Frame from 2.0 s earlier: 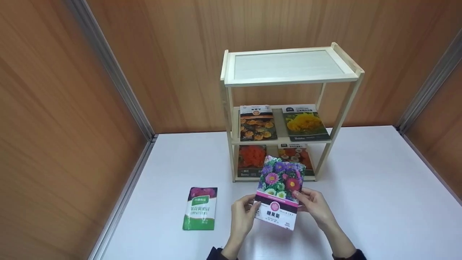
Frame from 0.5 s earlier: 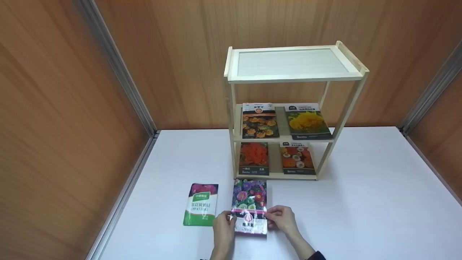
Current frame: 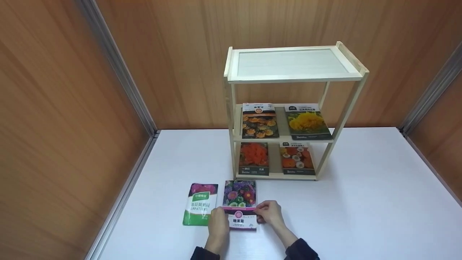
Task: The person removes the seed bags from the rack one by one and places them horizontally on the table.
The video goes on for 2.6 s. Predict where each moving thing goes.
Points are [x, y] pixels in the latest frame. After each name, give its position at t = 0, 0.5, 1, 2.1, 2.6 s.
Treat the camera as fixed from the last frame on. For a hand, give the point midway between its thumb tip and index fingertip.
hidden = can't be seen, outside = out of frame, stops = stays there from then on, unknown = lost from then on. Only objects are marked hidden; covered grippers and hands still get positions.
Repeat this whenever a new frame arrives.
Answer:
left hand: [223, 216] [221, 212] [221, 212] [247, 154] [253, 127]
right hand: [252, 211] [252, 212] [254, 212] [270, 163] [274, 123]

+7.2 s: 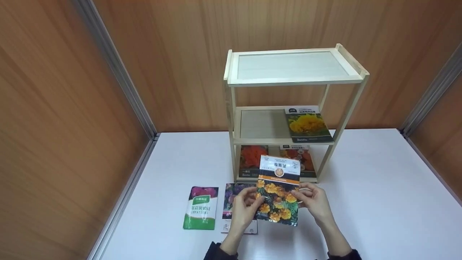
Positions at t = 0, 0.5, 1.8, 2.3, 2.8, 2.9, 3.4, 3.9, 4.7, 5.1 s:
orange marigold seed bag: [278, 190] [281, 183] [281, 198] [280, 190] [272, 186] [271, 186] [271, 186] [278, 197] [284, 197] [283, 203]
left hand: [257, 193] [264, 199] [254, 205] [251, 193] [267, 196] [266, 197] [262, 198] [263, 203] [263, 204] [262, 210]
right hand: [291, 191] [293, 187] [301, 191] [302, 193] [292, 195] [290, 195] [287, 196] [293, 200] [296, 201] [296, 208]

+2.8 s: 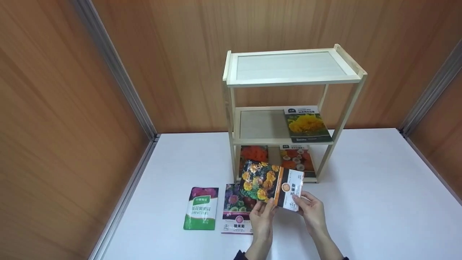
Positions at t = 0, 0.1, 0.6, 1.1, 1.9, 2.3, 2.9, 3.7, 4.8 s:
orange marigold seed bag: [272, 186] [271, 186] [270, 185] [278, 197] [283, 197] [283, 202] [280, 208] stops
left hand: [267, 196] [266, 197] [262, 198] [263, 203] [262, 204] [262, 210] [261, 214] [260, 213] [266, 199]
right hand: [292, 194] [289, 195] [287, 195] [292, 200] [296, 200] [296, 207] [293, 214] [291, 216] [297, 190]

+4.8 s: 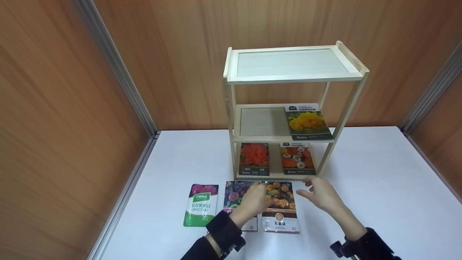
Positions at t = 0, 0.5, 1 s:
left hand: [266, 196] [283, 152] [288, 122]
right hand: [297, 187] [307, 138] [309, 115]

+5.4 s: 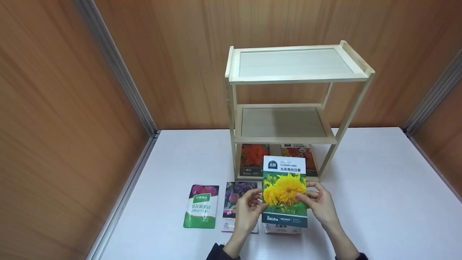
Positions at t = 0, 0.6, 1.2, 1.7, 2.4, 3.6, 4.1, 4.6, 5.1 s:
yellow sunflower seed bag: [284, 191] [285, 187] [282, 186] [282, 186] [279, 193] [289, 183] [298, 186] [309, 195] [319, 206]
left hand: [262, 198] [264, 198] [268, 202] [264, 200] [256, 200] [267, 195] [272, 198] [287, 210] [300, 223]
right hand: [296, 190] [296, 190] [293, 190] [293, 187] [308, 185] [299, 189] [309, 190] [321, 196] [331, 207]

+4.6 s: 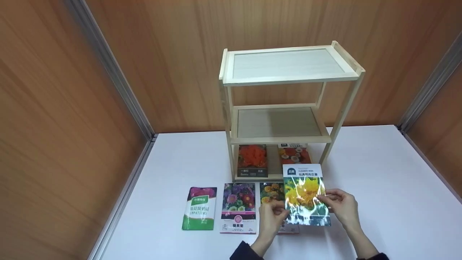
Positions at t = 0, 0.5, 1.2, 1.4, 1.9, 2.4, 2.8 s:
yellow sunflower seed bag: [306, 194] [316, 205] [320, 210] stops
left hand: [285, 210] [298, 222] [300, 220] [299, 219] [297, 216] [268, 198] [254, 174]
right hand: [318, 194] [328, 206] [332, 212] [333, 214] [329, 206] [299, 193] [280, 176]

